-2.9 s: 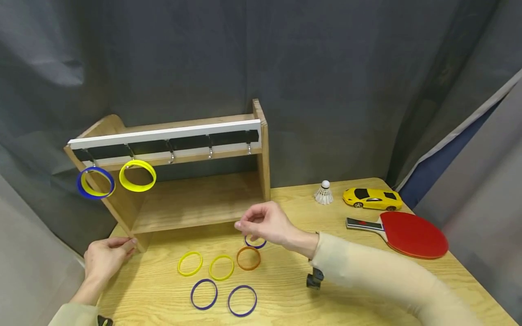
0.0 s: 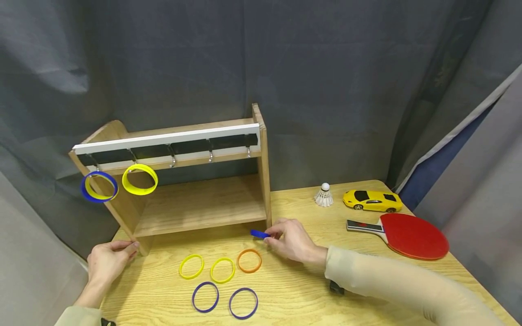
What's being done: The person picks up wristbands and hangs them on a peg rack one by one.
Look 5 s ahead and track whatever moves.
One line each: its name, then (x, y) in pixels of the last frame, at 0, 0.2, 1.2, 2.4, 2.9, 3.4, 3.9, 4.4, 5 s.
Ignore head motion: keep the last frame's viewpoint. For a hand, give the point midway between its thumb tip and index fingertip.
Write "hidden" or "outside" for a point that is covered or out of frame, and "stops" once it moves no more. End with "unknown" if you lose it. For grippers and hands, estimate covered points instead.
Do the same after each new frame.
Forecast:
blue wristband: (261, 235) (262, 234) (252, 227) (224, 203) (211, 187) (187, 179) (176, 170) (180, 173) (180, 176)
right hand: (273, 237) (273, 235) (267, 226) (244, 204) (232, 189) (211, 182) (199, 174) (202, 177) (201, 183)

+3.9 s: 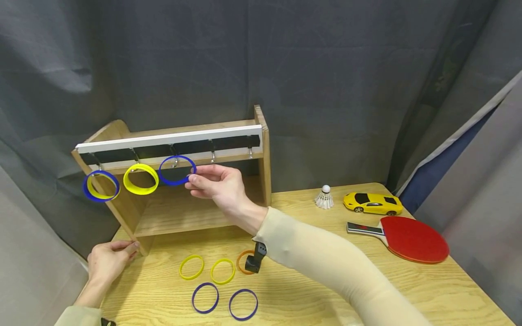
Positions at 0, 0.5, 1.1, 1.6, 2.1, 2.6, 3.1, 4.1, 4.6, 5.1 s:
right hand: (201, 175) (204, 178) (202, 183) (203, 183) (214, 200) (256, 248) (268, 253) (265, 257) (266, 252) (267, 245)

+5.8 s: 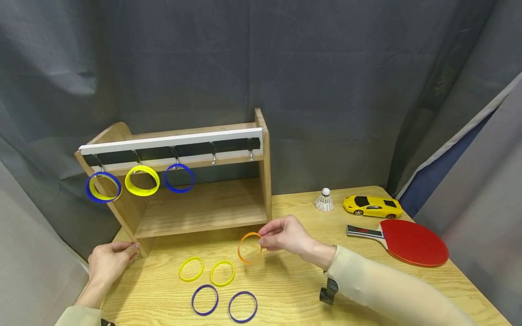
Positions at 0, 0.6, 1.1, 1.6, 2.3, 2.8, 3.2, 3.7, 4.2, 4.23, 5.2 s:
orange wristband: (250, 247) (241, 233) (229, 211) (203, 189) (178, 177) stops
right hand: (267, 237) (261, 224) (249, 203) (226, 184) (202, 175) (199, 180) (198, 181) (202, 183) (224, 225) (226, 231) (258, 293)

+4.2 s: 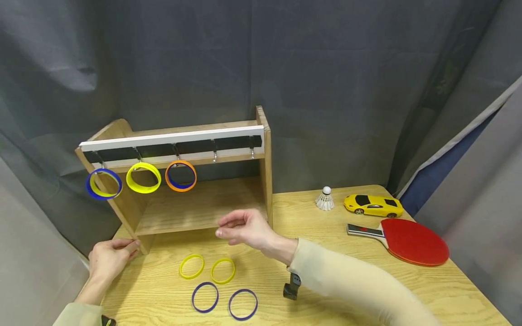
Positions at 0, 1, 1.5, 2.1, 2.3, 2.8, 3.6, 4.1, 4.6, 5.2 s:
blue wristband: (243, 304) (244, 304) (243, 306) (244, 294) (237, 284) (225, 240) (223, 180) (221, 174) (220, 168) (217, 170)
right hand: (227, 229) (259, 291) (259, 291) (255, 277) (251, 268) (244, 227) (249, 175) (246, 169) (247, 167) (241, 174)

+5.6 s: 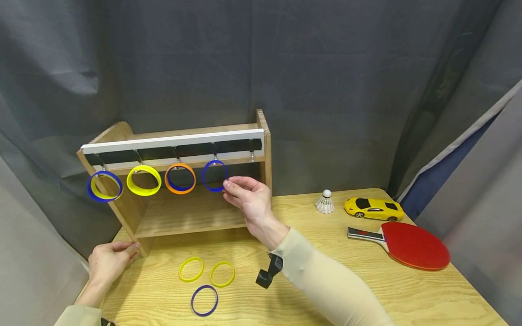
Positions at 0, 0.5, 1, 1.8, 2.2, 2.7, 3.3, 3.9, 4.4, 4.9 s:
yellow wristband: (223, 274) (223, 274) (223, 274) (223, 274) (222, 275) (220, 276) (220, 276) (221, 272) (225, 265) (230, 253)
right hand: (235, 181) (237, 180) (238, 202) (237, 265) (236, 266) (236, 264) (235, 263) (237, 259) (241, 253) (248, 240)

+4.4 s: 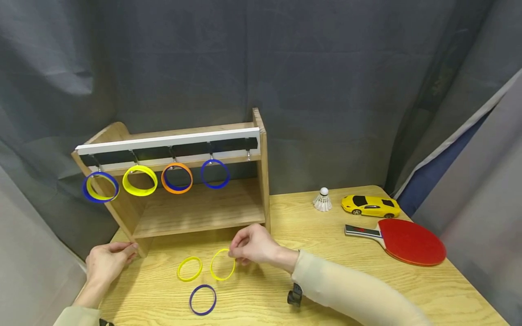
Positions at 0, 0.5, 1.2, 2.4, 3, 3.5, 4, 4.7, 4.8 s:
yellow wristband: (223, 264) (227, 252) (237, 217) (213, 172) stops
right hand: (239, 252) (246, 239) (257, 208) (238, 167) (237, 175) (237, 192) (225, 281) (220, 286) (220, 286)

